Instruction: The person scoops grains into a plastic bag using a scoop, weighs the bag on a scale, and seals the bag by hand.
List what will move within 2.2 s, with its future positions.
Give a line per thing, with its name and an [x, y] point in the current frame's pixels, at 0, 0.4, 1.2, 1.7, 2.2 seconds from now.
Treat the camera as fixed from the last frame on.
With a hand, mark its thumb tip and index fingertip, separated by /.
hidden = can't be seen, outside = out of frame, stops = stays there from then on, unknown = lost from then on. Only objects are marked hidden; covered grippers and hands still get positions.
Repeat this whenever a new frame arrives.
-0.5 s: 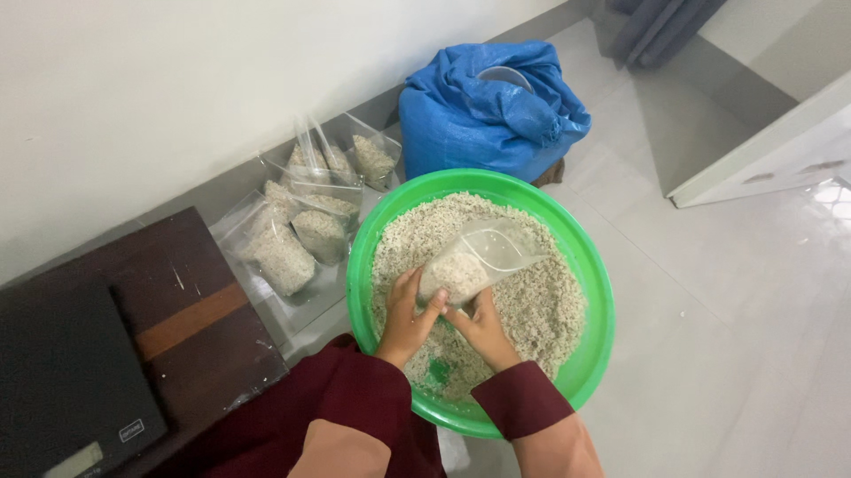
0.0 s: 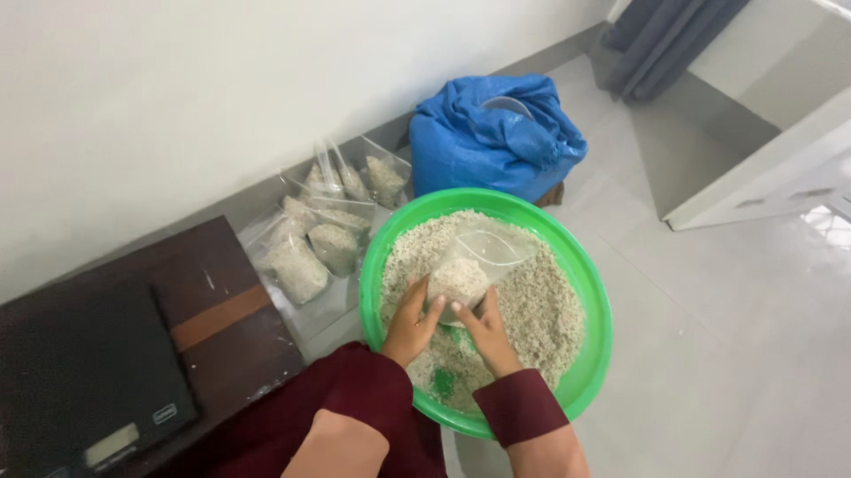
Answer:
clear plastic bag of grains: [467, 271] [405, 259] [63, 337] [77, 338] [80, 331]
left hand: [441, 297]/[434, 276] [384, 283]/[377, 251] [60, 376]/[32, 342] [60, 383]/[15, 344] [86, 381]/[30, 348]
right hand: [447, 303]/[474, 268] [424, 269]/[427, 234] [54, 345]/[76, 300] [111, 327]/[108, 291] [98, 361]/[102, 300]

